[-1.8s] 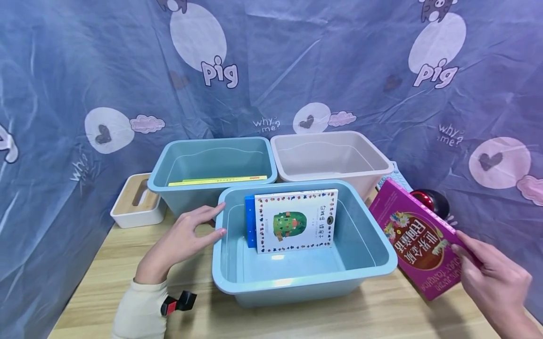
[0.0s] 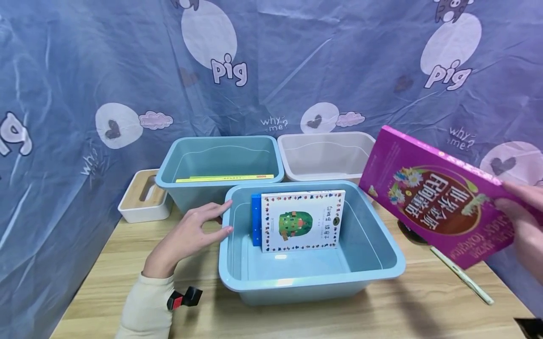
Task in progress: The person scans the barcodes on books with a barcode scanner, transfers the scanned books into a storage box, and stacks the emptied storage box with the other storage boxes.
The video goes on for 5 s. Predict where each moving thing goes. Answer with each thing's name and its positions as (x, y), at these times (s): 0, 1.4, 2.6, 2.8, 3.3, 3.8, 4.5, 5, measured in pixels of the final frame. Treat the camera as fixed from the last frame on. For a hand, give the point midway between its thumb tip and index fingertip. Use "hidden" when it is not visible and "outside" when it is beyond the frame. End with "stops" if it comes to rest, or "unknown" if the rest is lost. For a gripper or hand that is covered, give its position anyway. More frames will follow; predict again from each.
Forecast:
magenta fairy tale book: (438, 198) (276, 129) (228, 139) (230, 136) (231, 155) (225, 167) (221, 172) (226, 173)
right hand: (509, 184) (313, 103) (257, 115) (258, 114) (257, 134) (254, 153) (249, 164) (253, 159)

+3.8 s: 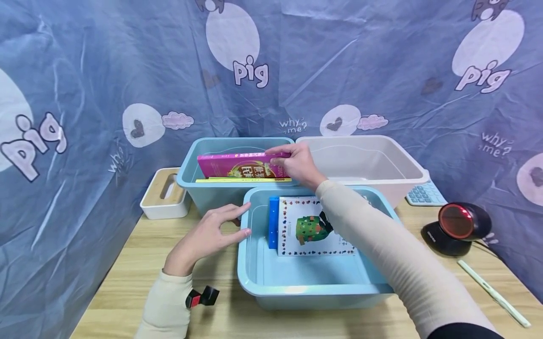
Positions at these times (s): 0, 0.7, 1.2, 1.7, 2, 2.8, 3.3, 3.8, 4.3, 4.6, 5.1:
white book with green cartoon cover: (316, 227) (316, 227) (316, 227) (316, 227) (316, 227) (316, 227) (316, 227) (320, 230) (321, 232) (322, 237) (325, 236)
right hand: (273, 156) (268, 166) (272, 162) (281, 146) (300, 144) (367, 181) (364, 193) (358, 202) (352, 213) (349, 220) (353, 216)

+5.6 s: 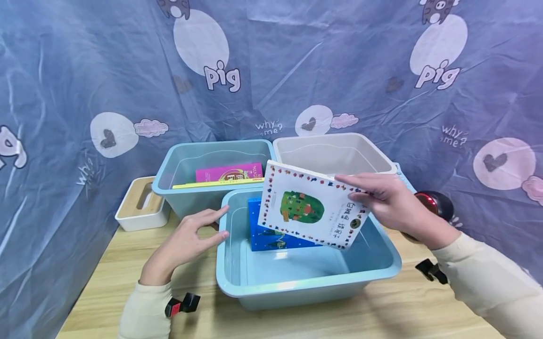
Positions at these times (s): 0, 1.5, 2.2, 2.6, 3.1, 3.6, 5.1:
white book with green cartoon cover: (314, 205) (437, 221) (417, 238) (414, 237) (413, 236) (409, 233) (411, 232)
right hand: (349, 190) (494, 213) (462, 232) (457, 235) (457, 233) (452, 228) (455, 227)

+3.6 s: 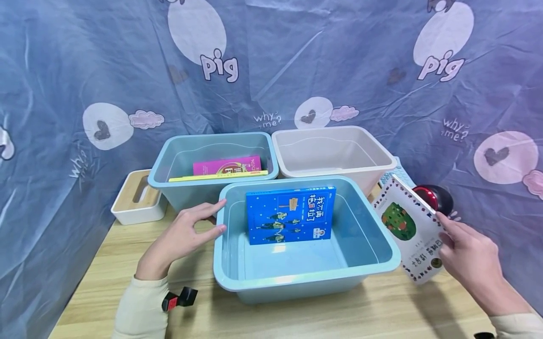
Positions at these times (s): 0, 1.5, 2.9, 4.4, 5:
white book with green cartoon cover: (409, 229) (411, 227) (397, 226) hidden (294, 122)
right hand: (453, 224) (456, 223) (428, 224) unknown

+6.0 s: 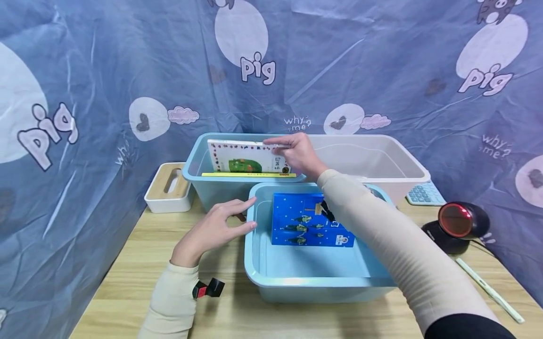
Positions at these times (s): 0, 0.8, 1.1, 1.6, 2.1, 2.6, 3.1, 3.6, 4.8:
white book with green cartoon cover: (250, 160) (254, 169) (259, 169) stops
blue picture book: (313, 220) (313, 220) (313, 220) (313, 220) (313, 220) (313, 220) (318, 220) (316, 220) (303, 235)
right hand: (273, 146) (276, 158) (283, 156) (333, 158) (362, 190) (360, 198) (356, 198) (356, 195) (347, 210)

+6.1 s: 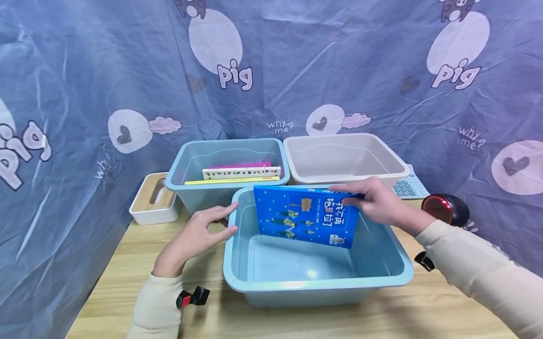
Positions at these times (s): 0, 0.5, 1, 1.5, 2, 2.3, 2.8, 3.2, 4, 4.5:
blue picture book: (307, 216) (345, 166) (423, 163) (456, 200) (447, 228) (440, 237) (428, 242) (428, 241) (372, 178) (329, 130)
right hand: (342, 196) (401, 156) (489, 149) (528, 192) (510, 226) (503, 239) (485, 248) (481, 245) unknown

